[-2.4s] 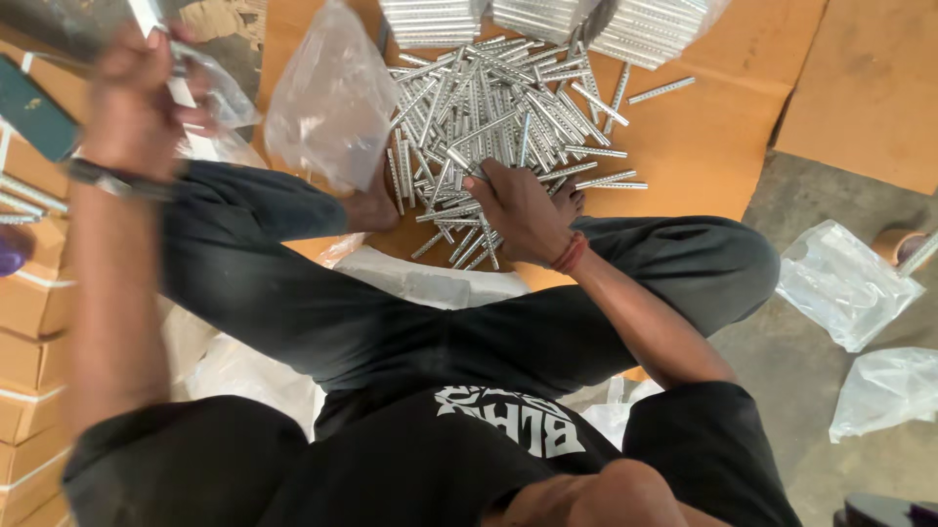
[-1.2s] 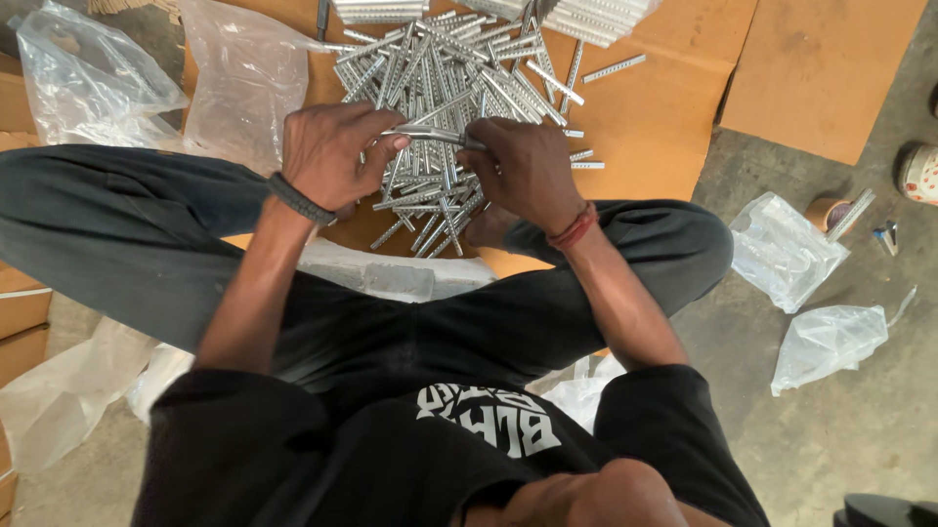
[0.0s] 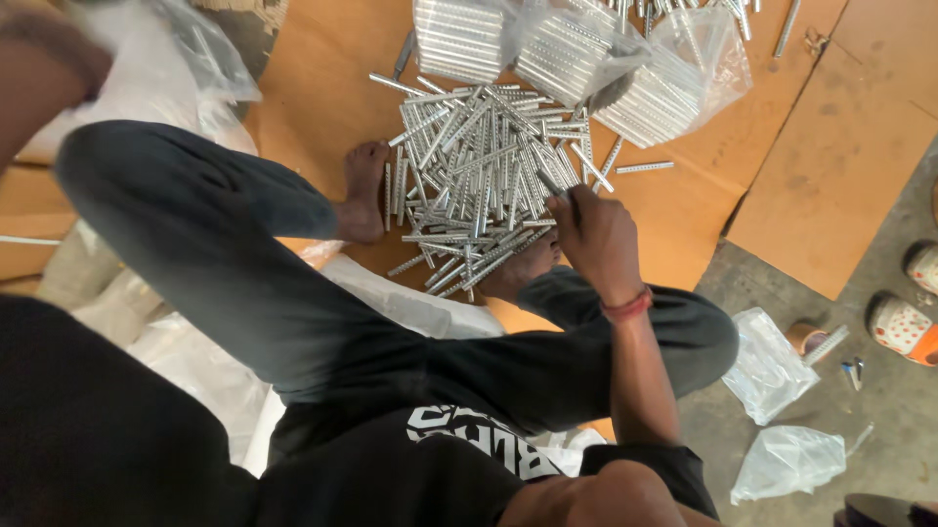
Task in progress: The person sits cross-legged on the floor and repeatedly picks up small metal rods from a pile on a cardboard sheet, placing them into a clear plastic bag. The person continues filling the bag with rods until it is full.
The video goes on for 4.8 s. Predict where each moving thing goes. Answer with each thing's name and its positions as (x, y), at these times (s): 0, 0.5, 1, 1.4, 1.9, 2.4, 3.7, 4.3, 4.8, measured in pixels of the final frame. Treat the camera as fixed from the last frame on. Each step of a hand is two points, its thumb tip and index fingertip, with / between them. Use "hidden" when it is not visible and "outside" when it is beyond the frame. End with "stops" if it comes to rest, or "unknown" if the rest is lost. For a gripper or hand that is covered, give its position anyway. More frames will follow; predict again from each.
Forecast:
clear plastic bag of metal rods: hidden outside outside (355, 95) (355, 158) (303, 115) (374, 211) (379, 200) (376, 199)
slim metal hand tool: (557, 192) (569, 165) (564, 179) (579, 196) (570, 186) (548, 186) (549, 180) (531, 174) (517, 187)
left hand: (157, 83)/(139, 30) outside outside (376, 149)/(366, 143) (342, 191)/(332, 185) (296, 139)/(236, 95) (420, 208)/(402, 210) (365, 188)/(372, 178) (374, 208)/(363, 194)
right hand: (553, 199)/(572, 217) (560, 167)/(575, 177) (551, 180)/(570, 191) (565, 203)/(581, 217) (564, 196)/(583, 209) (540, 195)/(562, 207) (542, 188)/(564, 201) (526, 186)/(548, 198) (514, 196)/(534, 206)

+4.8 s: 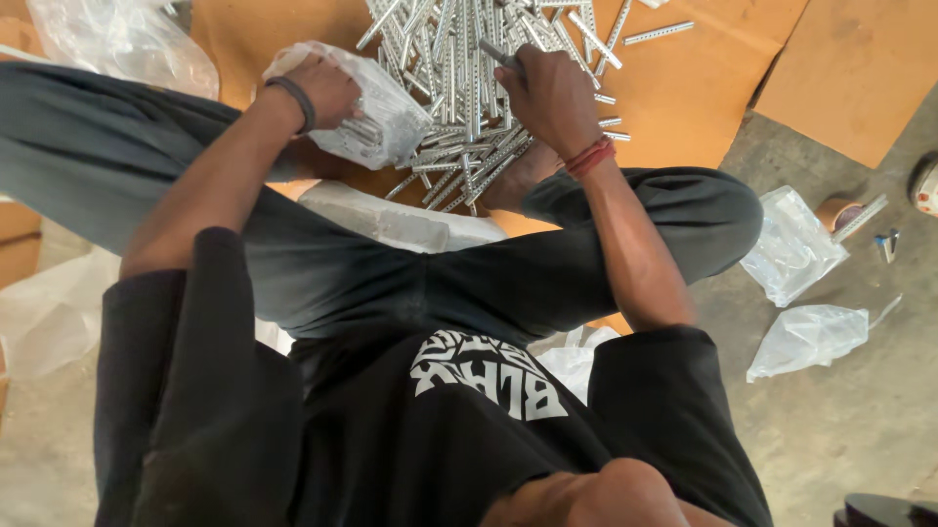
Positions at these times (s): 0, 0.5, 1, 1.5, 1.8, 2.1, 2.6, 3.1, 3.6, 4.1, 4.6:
slim metal hand tool: (503, 59) (488, 72) (512, 40) (487, 94) (545, 73) (607, 6) (544, 8) (532, 5) (502, 38) (458, 75) (505, 33)
small bunch of metal rods: hidden (331, 6) (432, 23) (456, 75) (423, 37) (447, 7) hidden hidden hidden hidden hidden
left hand: (352, 117)/(338, 103) (346, 13)/(354, 22) (436, 32)/(432, 22) (453, 90)/(452, 70) (438, 45)/(408, 44) (444, 18)/(421, 8) (357, 124)/(356, 118) (345, 131)/(346, 129) (416, 90)/(388, 87) (425, 87)/(413, 79) (449, 23)/(441, 14)
right hand: (500, 70)/(525, 80) (485, 84)/(509, 104) (506, 53)/(514, 61) (484, 98)/(488, 121) (544, 77)/(544, 81) outside/(603, 26) (537, 12)/(557, 38) (525, 17)/(548, 37) (498, 50)/(522, 70) (457, 85)/(475, 89) (512, 45)/(513, 83)

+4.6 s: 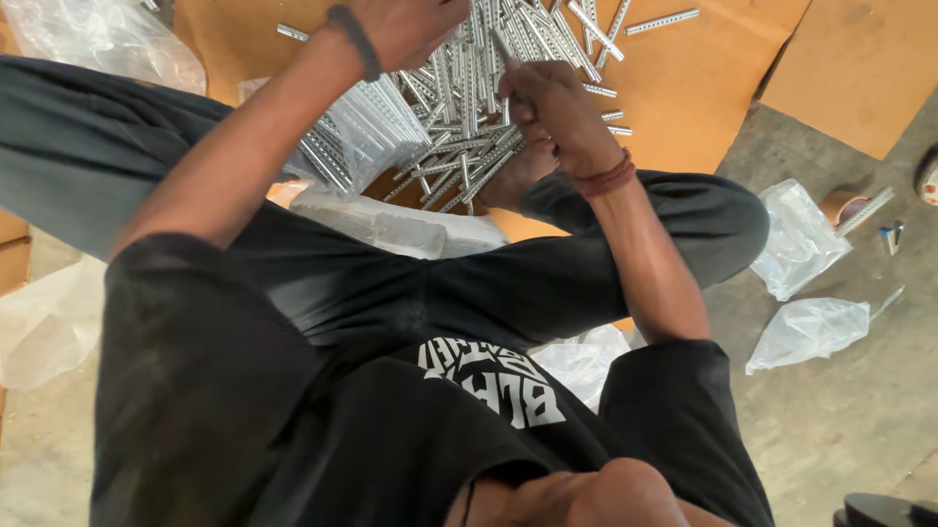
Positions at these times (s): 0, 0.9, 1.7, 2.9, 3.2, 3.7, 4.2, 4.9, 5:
clear plastic bag of metal rods: (349, 132) (351, 122) (365, 128) (365, 128) (365, 128) (372, 121) (375, 131) stops
slim metal hand tool: (506, 53) (486, 46) (473, 113) (500, 67) (494, 66) (487, 70) (454, 111) (450, 141) (457, 151)
small bunch of metal rods: hidden hidden hidden hidden hidden hidden (317, 135) (377, 104) (378, 100)
left hand: (446, 35)/(437, 26) (366, 150)/(363, 144) (429, 102)/(414, 105) (418, 48)/(428, 39) (311, 175)/(308, 157) (356, 139)/(369, 126) (333, 155)/(323, 137) (413, 115)/(401, 110) (400, 112)/(396, 105)
right hand: (514, 65)/(515, 104) (489, 63)/(487, 94) (460, 119)/(482, 120) (508, 82)/(514, 120) (497, 79)/(503, 116) (488, 81)/(491, 114) (456, 128)/(482, 136) (440, 145)/(463, 159) (457, 146)/(474, 178)

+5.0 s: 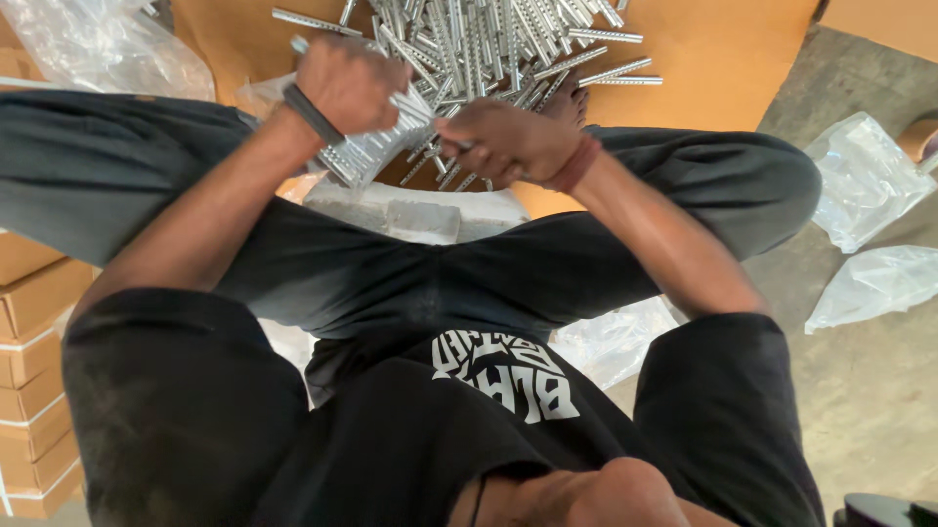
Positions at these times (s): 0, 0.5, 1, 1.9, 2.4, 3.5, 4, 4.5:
clear plastic bag of metal rods: (344, 129) (344, 129) (359, 111) (361, 121) stops
slim metal hand tool: (446, 132) (482, 38) (462, 44) (435, 138) (481, 41) (419, 118) (435, 121) (486, 33)
small bunch of metal rods: (363, 82) (316, 36) hidden hidden hidden hidden hidden hidden
small bunch of metal rods: hidden hidden hidden hidden hidden (328, 115) (359, 94) hidden
left hand: (388, 92)/(383, 86) (331, 46)/(308, 49) (357, 126)/(350, 121) (399, 131)/(388, 121) (392, 42)/(375, 19) (357, 116)/(332, 115) (395, 109)/(379, 97) unknown
right hand: (444, 126)/(467, 159) (485, 51)/(496, 89) (468, 64)/(483, 98) (419, 153)/(445, 155) (480, 53)/(489, 92) (422, 135)/(449, 127) (423, 134)/(455, 136) (480, 40)/(492, 77)

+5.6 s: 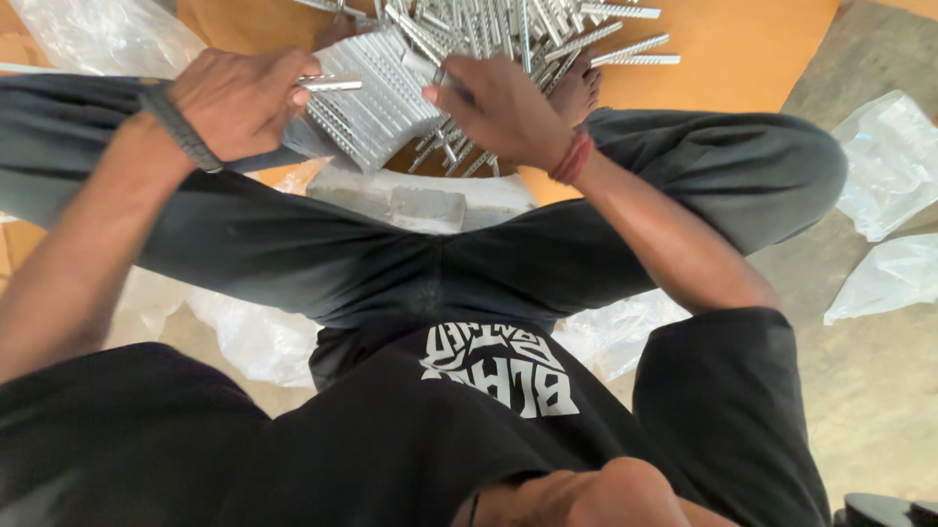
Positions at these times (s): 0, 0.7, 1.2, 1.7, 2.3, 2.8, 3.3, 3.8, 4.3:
slim metal hand tool: (437, 73) (435, 77) (444, 80) (496, 24) (468, 58) (438, 53) (449, 39) (464, 75) (533, 23)
small bunch of metal rods: (311, 83) (355, 11) (404, 22) hidden hidden hidden hidden hidden hidden
small bunch of metal rods: hidden hidden hidden hidden hidden (347, 32) (390, 48) (395, 16) hidden
left hand: (300, 102)/(307, 77) outside outside unknown
right hand: (433, 93)/(467, 95) (428, 96)/(467, 106) (435, 78)/(450, 104) (494, 10)/(490, 32) (456, 35)/(459, 60) (432, 70)/(454, 101) (454, 62)/(485, 64) (462, 75)/(481, 111) outside/(524, 28)

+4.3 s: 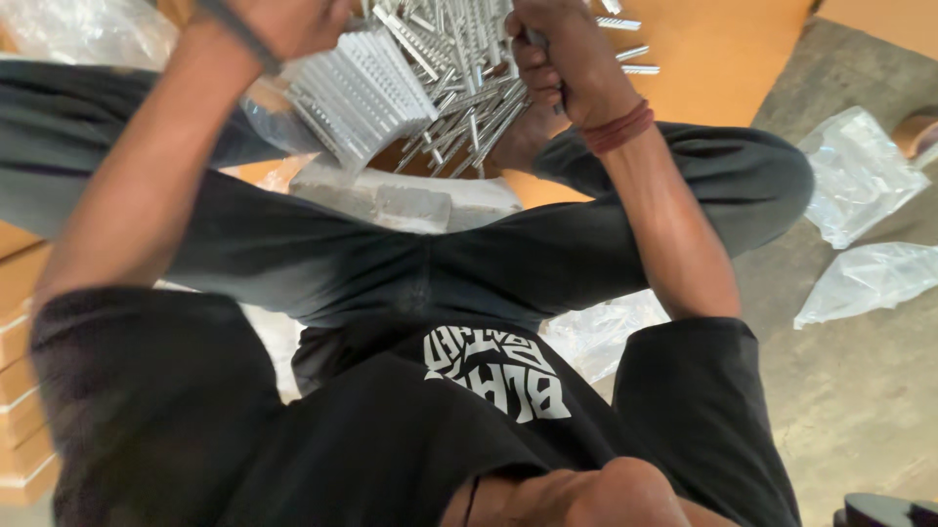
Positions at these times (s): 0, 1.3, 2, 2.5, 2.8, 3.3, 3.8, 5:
clear plastic bag of metal rods: (352, 97) (352, 97) (352, 97) (352, 97) (352, 97) (350, 95) (353, 101) (339, 113)
slim metal hand tool: (531, 32) (443, 72) (446, 78) (460, 56) outside (455, 23) (442, 47) (428, 86)
small bunch of metal rods: hidden (304, 57) (355, 75) (336, 47) hidden hidden hidden hidden
left hand: (342, 11)/(331, 8) (269, 71)/(276, 40) (316, 83)/(331, 60) (324, 68)/(328, 69) (350, 13)/outside (313, 153)/(318, 151) (280, 157)/(293, 134) (366, 69)/(350, 74)
right hand: (522, 4)/(522, 37) (439, 98)/(467, 88) (450, 99)/(476, 91) (486, 73)/(485, 58) outside (452, 40)/(476, 35) (443, 68)/(463, 59) (430, 107)/(458, 100)

